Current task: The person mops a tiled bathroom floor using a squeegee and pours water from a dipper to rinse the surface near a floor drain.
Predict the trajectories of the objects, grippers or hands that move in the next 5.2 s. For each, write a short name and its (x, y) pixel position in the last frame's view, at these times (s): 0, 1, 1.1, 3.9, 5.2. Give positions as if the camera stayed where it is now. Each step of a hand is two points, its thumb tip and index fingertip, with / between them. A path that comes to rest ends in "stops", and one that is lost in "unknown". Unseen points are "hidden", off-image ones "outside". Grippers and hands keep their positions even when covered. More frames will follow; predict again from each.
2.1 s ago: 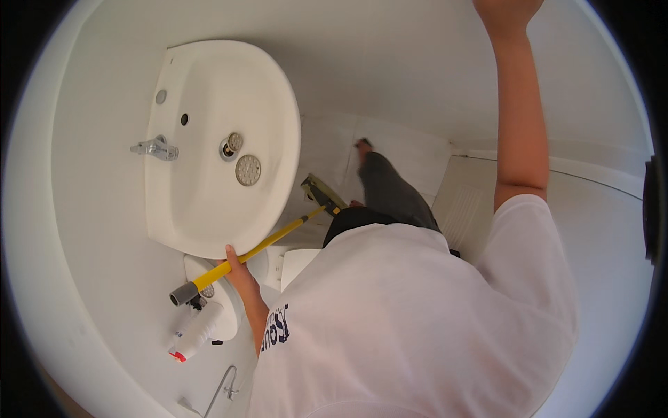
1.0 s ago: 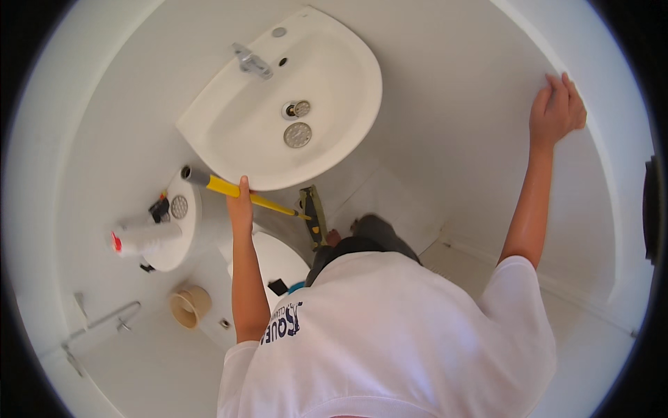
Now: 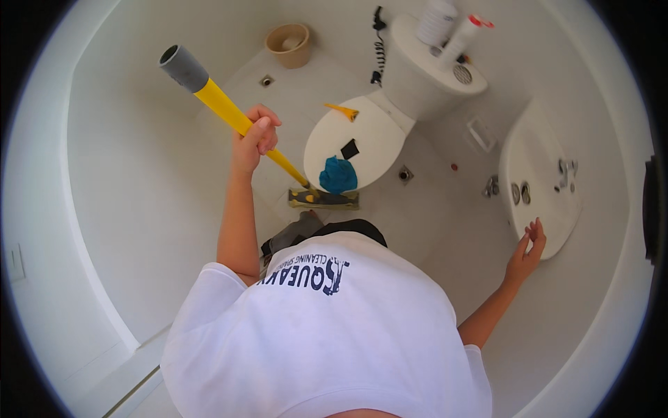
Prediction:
yellow-handled squeegee mop: (278, 158) (144, 57) (145, 56) (225, 36) (224, 32)
white plastic water dipper: (290, 43) (290, 43) (290, 43) (299, 37) (290, 89)
left hand: (266, 119)/(272, 125) (123, 53)/(128, 57) (124, 52)/(128, 56) outside outside
right hand: (530, 235)/(538, 219) (339, 118)/(342, 122) (333, 114)/(336, 119) (295, 50)/(301, 48) (282, 100)/(285, 101)

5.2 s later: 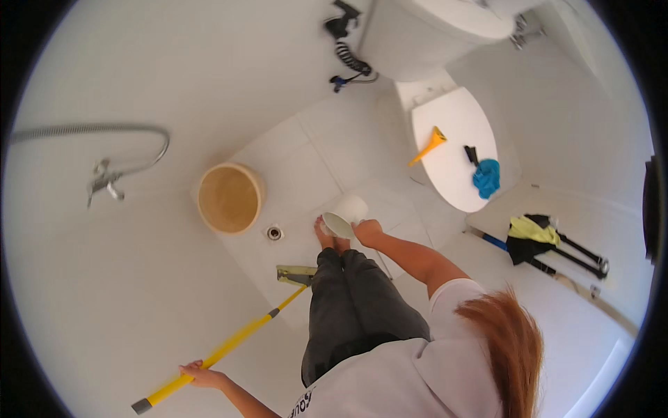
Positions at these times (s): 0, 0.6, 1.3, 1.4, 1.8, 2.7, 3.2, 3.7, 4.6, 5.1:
yellow-handled squeegee mop: (248, 330) (240, 327) (188, 259) (188, 260) (185, 241) (188, 218) (201, 184) (203, 178) (187, 184) (181, 222)
white plastic water dipper: (344, 217) (387, 231) (431, 263) (433, 265) (447, 250) (445, 237) hidden hidden hidden hidden
left hand: (178, 364)/(188, 364) (178, 335)/(190, 341) (219, 254)/(219, 263) (220, 255)/(219, 264) (216, 237)/(217, 247) (221, 216)/(223, 226) (229, 208)/(231, 216) (223, 210)/(226, 216) (227, 190)/(228, 196) (206, 217)/(210, 225)
right hand: (358, 231)/(353, 223) (394, 222)/(394, 225) (439, 257)/(437, 259) (441, 257)/(439, 258) (450, 239)/(447, 243) (447, 244)/(445, 248) (459, 224)/(456, 225) (445, 252)/(442, 257) (454, 266)/(450, 266) (446, 242)/(443, 239)

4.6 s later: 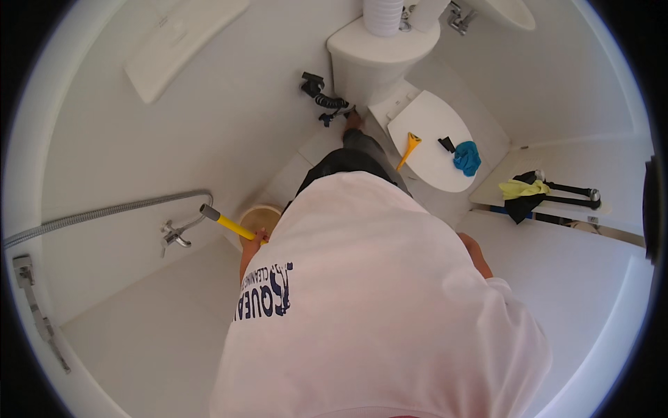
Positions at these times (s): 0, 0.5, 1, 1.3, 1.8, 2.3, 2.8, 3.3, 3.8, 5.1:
yellow-handled squeegee mop: (237, 229) (238, 259) (269, 255) (274, 263) (291, 332) (284, 347) (277, 337) (272, 352) (287, 364) (300, 343)
white plastic water dipper: hidden hidden (456, 195) (446, 194) (426, 194) (280, 230) (281, 222) (237, 248) (255, 273) (290, 234)
left hand: (269, 226)/(270, 231) (257, 250)/(261, 256) (266, 241)/(270, 248) (265, 247)/(270, 254) (273, 331)/(282, 337) (275, 362)/(279, 361) (269, 375)/(276, 374) (269, 372)/(276, 372) (286, 382)/(292, 379) (295, 387)/(299, 381)
right hand: (451, 237)/(449, 238) (442, 221)/(440, 219) (473, 210)/(473, 213) (472, 225)/(475, 227) (441, 192)/(448, 185) (306, 228)/(298, 223) (290, 231)/(286, 224) (243, 249)/(247, 244) (273, 267)/(264, 264) (307, 243)/(303, 238)

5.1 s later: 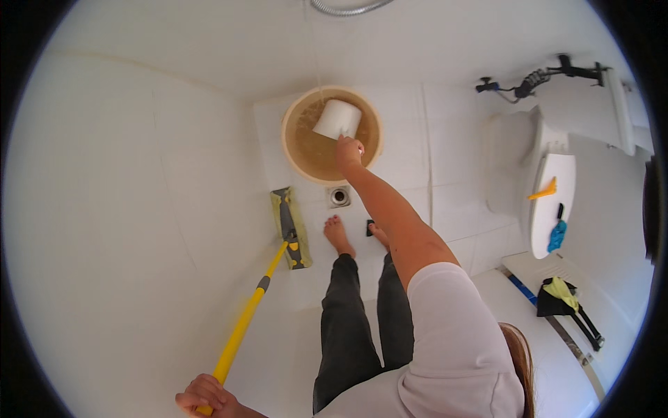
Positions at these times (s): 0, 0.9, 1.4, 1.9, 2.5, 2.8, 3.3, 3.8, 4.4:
yellow-handled squeegee mop: (247, 313) (314, 306) (325, 294) (294, 292) (289, 294) (286, 294) (287, 295) (283, 287) (267, 286)
white plastic water dipper: (337, 121) (439, 91) (350, 119) (325, 132) (504, 142) (504, 154) (459, 129) (493, 113) (345, 127)
left hand: outside/(201, 403) (184, 413)/(218, 409) outside/(231, 412) (140, 411)/(170, 388) (118, 364)/(155, 375) (127, 389)/(161, 394) (138, 407)/(171, 410) outside/(173, 409) outside/(150, 407)
right hand: (346, 154)/(346, 142) (466, 133)/(455, 133) (366, 149)/(364, 135) (339, 161)/(334, 151) (511, 168)/(505, 167) (490, 169)/(490, 167) (484, 150)/(479, 151) (495, 152)/(493, 143) (346, 160)/(349, 147)

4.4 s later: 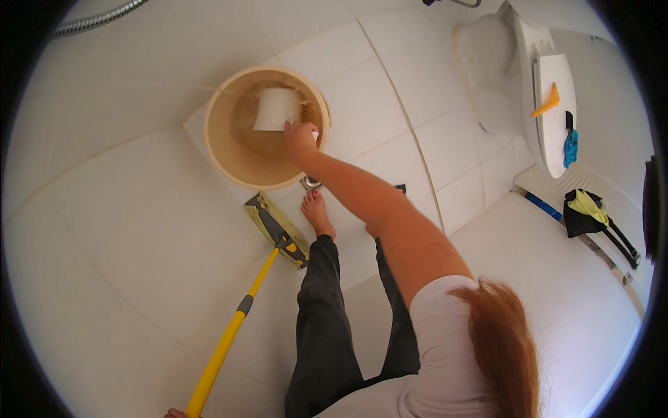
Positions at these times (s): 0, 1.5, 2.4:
yellow-handled squeegee mop: (232, 330) (272, 330) (247, 348)
white plastic water dipper: (279, 110) (463, 237) (308, 135)
right hand: (295, 144)/(293, 128) (475, 240)/(473, 241) (347, 186)/(351, 165)

